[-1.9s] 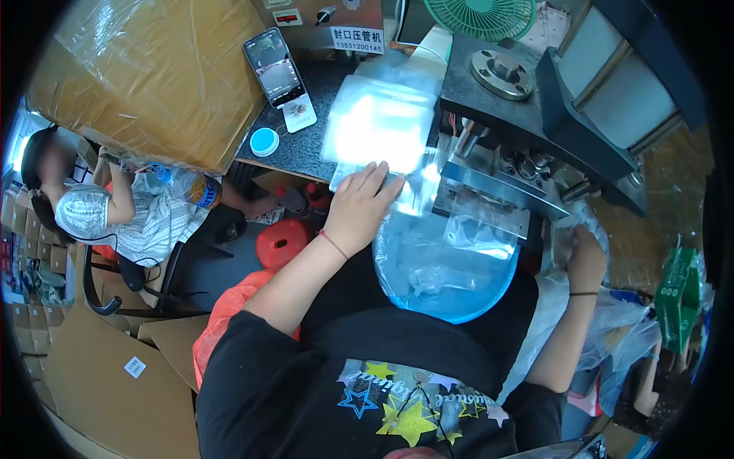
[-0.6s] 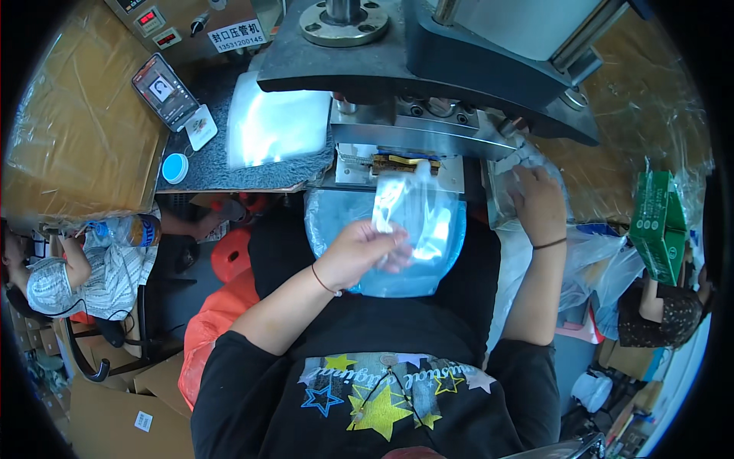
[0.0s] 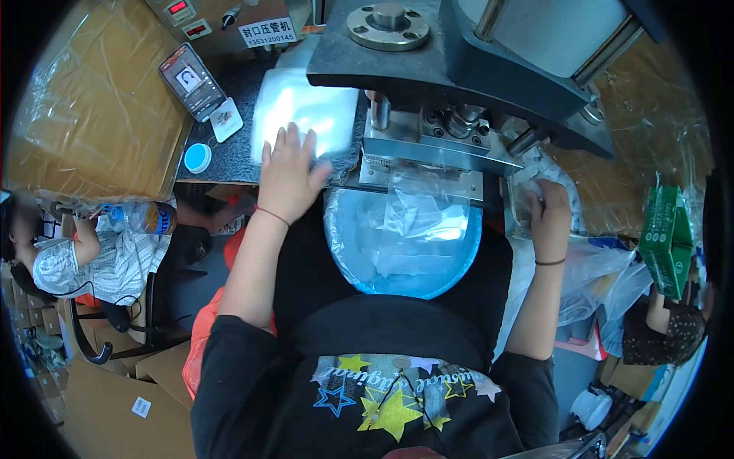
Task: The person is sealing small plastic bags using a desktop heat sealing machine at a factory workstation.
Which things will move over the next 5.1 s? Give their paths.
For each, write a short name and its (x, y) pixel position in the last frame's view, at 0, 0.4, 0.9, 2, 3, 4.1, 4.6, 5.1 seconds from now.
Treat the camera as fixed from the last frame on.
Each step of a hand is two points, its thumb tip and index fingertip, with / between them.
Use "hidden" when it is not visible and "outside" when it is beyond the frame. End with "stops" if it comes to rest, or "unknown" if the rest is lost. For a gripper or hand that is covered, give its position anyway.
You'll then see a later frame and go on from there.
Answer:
clear plastic bag: (304, 120) (397, 217) (448, 266) (428, 225) hidden hidden hidden hidden
clear plastic bag: hidden hidden hidden hidden (414, 230) (428, 213) hidden hidden
clear plastic bag: hidden hidden hidden hidden hidden (328, 173) (416, 228) (452, 263)
white plastic spout: hidden (468, 221) (481, 230) (438, 169) hidden hidden hidden hidden
white plastic spout: hidden hidden hidden hidden hidden (541, 191) (438, 192) (473, 224)
left hand: (323, 161)/(302, 126) (354, 219)/(355, 217) (425, 272)/(426, 278) (414, 236)/(419, 236) (396, 233)/(396, 231) (334, 185)/(335, 162) (400, 235)/(401, 236) (435, 262)/(441, 265)
right hand: (535, 195)/(539, 185) (474, 221)/(474, 214) (483, 220)/(483, 219) (525, 194)/(523, 180) (456, 205)/(454, 194) (536, 193)/(537, 180) (443, 202)/(447, 185) (476, 215)/(474, 213)

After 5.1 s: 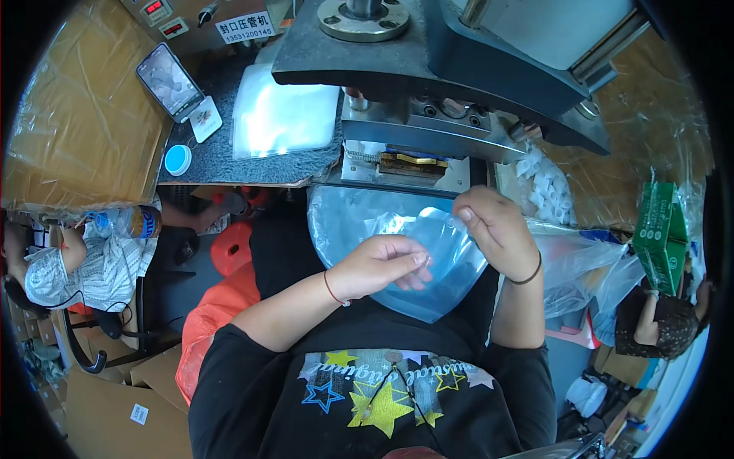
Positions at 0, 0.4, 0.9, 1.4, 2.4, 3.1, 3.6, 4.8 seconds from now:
clear plastic bag: (438, 259) (410, 212) (411, 218) hidden hidden hidden hidden hidden
clear plastic bag: hidden hidden (296, 165) (392, 220) (404, 224) (405, 200) hidden hidden
clear plastic bag: hidden hidden hidden hidden hidden (383, 220) (434, 264) (407, 204)
white plastic spout: hidden hidden (535, 190) (457, 187) hidden hidden hidden hidden
left hand: (421, 259)/(427, 262) (397, 214)/(406, 204) (320, 182)/(319, 153) (364, 216)/(362, 218) (400, 208)/(398, 193) (360, 221)/(359, 216) (421, 256)/(432, 263) (314, 193)/(320, 184)
right hand: (462, 211)/(460, 208) (522, 200)/(526, 188) (534, 195)/(539, 188) (457, 187)/(460, 187) (510, 178)/(511, 171) (456, 208)/(456, 199) (459, 218)/(461, 218) (519, 193)/(521, 181)

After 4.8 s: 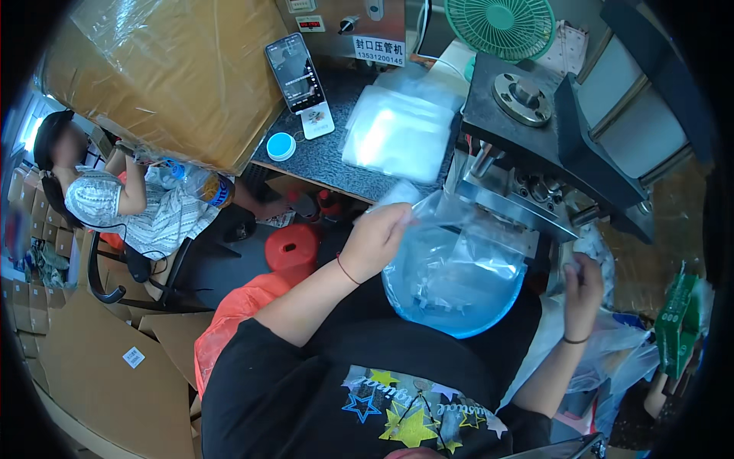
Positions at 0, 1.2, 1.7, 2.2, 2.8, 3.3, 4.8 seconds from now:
clear plastic bag: (415, 207) (479, 271) (483, 267) hidden hidden hidden hidden
clear plastic bag: hidden hidden (398, 204) (479, 291) (477, 267) (486, 262) hidden
clear plastic bag: hidden hidden hidden hidden hidden (408, 206) (493, 251)
white plastic spout: hidden hidden (567, 273) (524, 273) hidden hidden hidden
left hand: (409, 222)/(415, 215) (474, 261)/(483, 253) (404, 221)/(405, 205) (471, 296)/(473, 303) (473, 265)/(479, 262) (399, 218)/(415, 202) (432, 226)/(418, 192)
right hand: (573, 269)/(577, 258) (567, 260)/(574, 247) (565, 266)/(571, 262) (525, 267)/(529, 266) (568, 262)/(576, 250) (585, 271)/(589, 268) (575, 260)/(581, 247)

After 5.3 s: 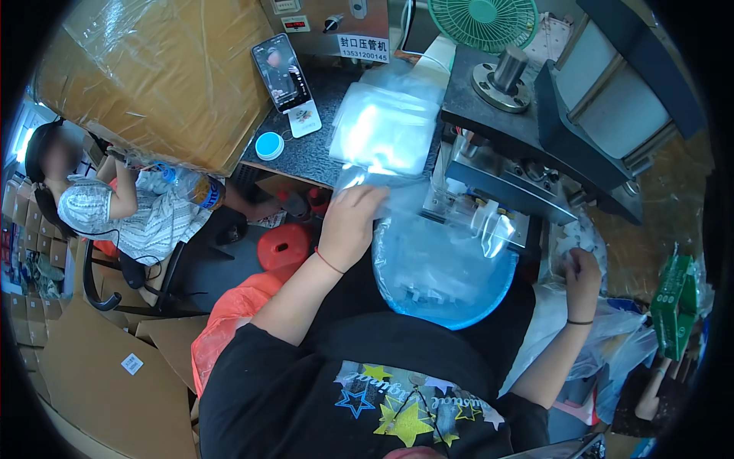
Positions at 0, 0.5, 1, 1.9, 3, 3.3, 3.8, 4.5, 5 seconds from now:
clear plastic bag: (383, 190) (459, 268) (480, 298) (460, 253) (451, 271) (463, 266) hidden hidden hidden
clear plastic bag: hidden hidden hidden hidden hidden hidden (386, 140) (416, 204) (487, 278)
white plastic spout: hidden (560, 257) (508, 270) (491, 235) hidden hidden hidden hidden hidden
white plastic spout: hidden hidden hidden (565, 249) (540, 342) hidden hidden hidden hidden
left hand: (375, 211)/(389, 194) (443, 271)/(445, 270) (463, 298)/(468, 304) (450, 255)/(446, 250) (445, 235)/(449, 236) (447, 237)/(451, 236) (370, 180)/(373, 147) (397, 211)/(399, 212) (450, 284)/(446, 289)
right hand: (569, 265)/(575, 253) (552, 262)/(562, 246) (514, 268)/(511, 260) (565, 253)/(569, 240) (548, 348)/(546, 338) (564, 362)/(563, 359) (540, 351)/(542, 360) (506, 325)/(509, 323) (522, 267)/(521, 244)

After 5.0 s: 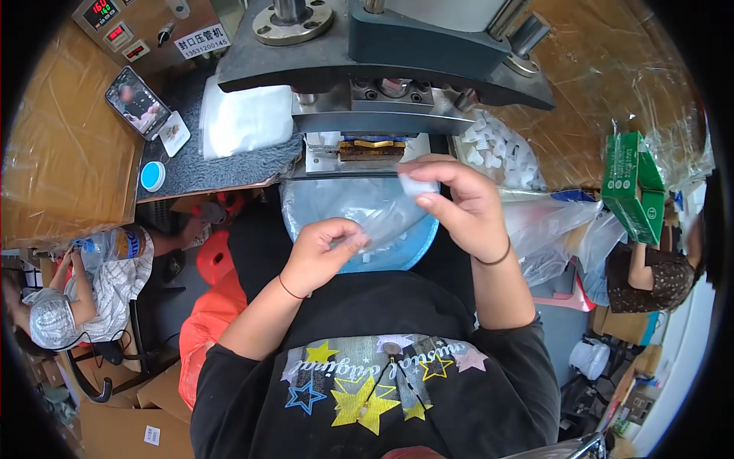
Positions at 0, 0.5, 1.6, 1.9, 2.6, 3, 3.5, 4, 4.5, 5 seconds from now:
clear plastic bag: (388, 223) (381, 224) (379, 232) (385, 219) (374, 206) (374, 206) hidden hidden hidden hidden
clear plastic bag: hidden hidden hidden hidden hidden (265, 167) (351, 202) (408, 246) (376, 203) (367, 195)
white plastic spout: (417, 185) (390, 165) (384, 185) (387, 160) hidden hidden hidden hidden hidden hidden
white plastic spout: hidden hidden hidden hidden hidden hidden (483, 157) (425, 204) hidden hidden
left hand: (363, 238)/(362, 243) (373, 239)/(380, 234) (360, 234)/(367, 229) (368, 217)/(377, 212) (299, 164)/(280, 144) (276, 187)/(274, 159) (324, 216)/(325, 219) (390, 250)/(401, 257) (365, 196)/(374, 196) (273, 192)/(268, 163)
right hand: (423, 197)/(413, 173) (479, 161)/(475, 142) (530, 259)/(534, 259) (505, 263)/(512, 254) (553, 271)/(556, 276) (456, 237)/(458, 230) (476, 162)/(482, 150) (429, 195)/(425, 196) (477, 159)/(483, 145) (487, 158)/(488, 150)

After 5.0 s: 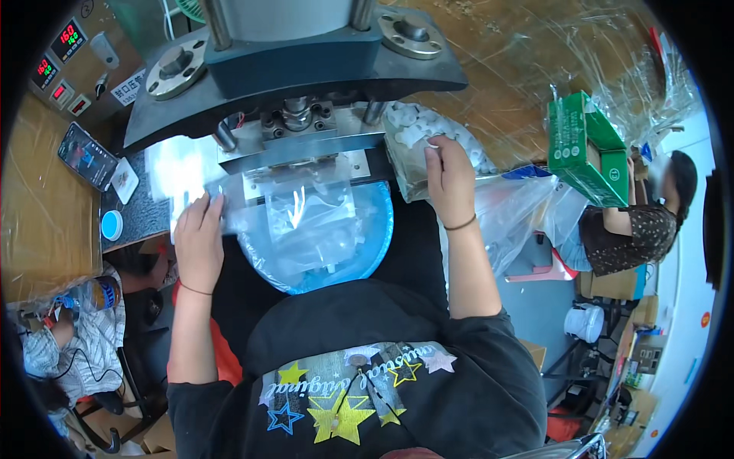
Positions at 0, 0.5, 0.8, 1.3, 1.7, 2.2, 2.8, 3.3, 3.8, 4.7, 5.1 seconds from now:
clear plastic bag: (213, 204) (301, 248) (322, 263) (295, 227) (295, 227) hidden hidden hidden hidden hidden hidden
clear plastic bag: hidden hidden hidden hidden (208, 209) (321, 237) (319, 218) (324, 223) hidden hidden hidden
clear plastic bag: hidden hidden hidden hidden hidden hidden hidden (209, 203) (321, 234) (312, 208) (312, 208)
clear plastic bag: hidden hidden hidden hidden hidden hidden hidden hidden hidden (181, 152) (237, 206)
white plastic spout: (431, 146) (324, 193) (359, 196) hidden hidden hidden hidden hidden hidden hidden hidden
white plastic spout: hidden hidden hidden hidden (421, 157) (327, 202) hidden hidden hidden hidden hidden
white plastic spout: hidden hidden hidden hidden hidden hidden hidden (429, 153) (318, 194) hidden hidden
left hand: (221, 223)/(211, 197) (307, 250)/(310, 253) (335, 263)/(345, 263) (266, 196)/(255, 179) (225, 219)/(218, 204) (314, 252)/(320, 254) (308, 211)/(313, 207) (227, 217)/(223, 198) (301, 247)/(305, 251) (224, 176)/(200, 160) (229, 225)/(232, 217)
right hand: (425, 151)/(426, 144) (331, 196)/(333, 191) (373, 176)/(368, 165) (415, 151)/(409, 140) (420, 163)/(415, 150) (337, 196)/(332, 191) (416, 151)/(415, 140) (420, 162)/(426, 152) (336, 189)/(334, 182) (437, 151)/(438, 138) (414, 164)/(419, 148)

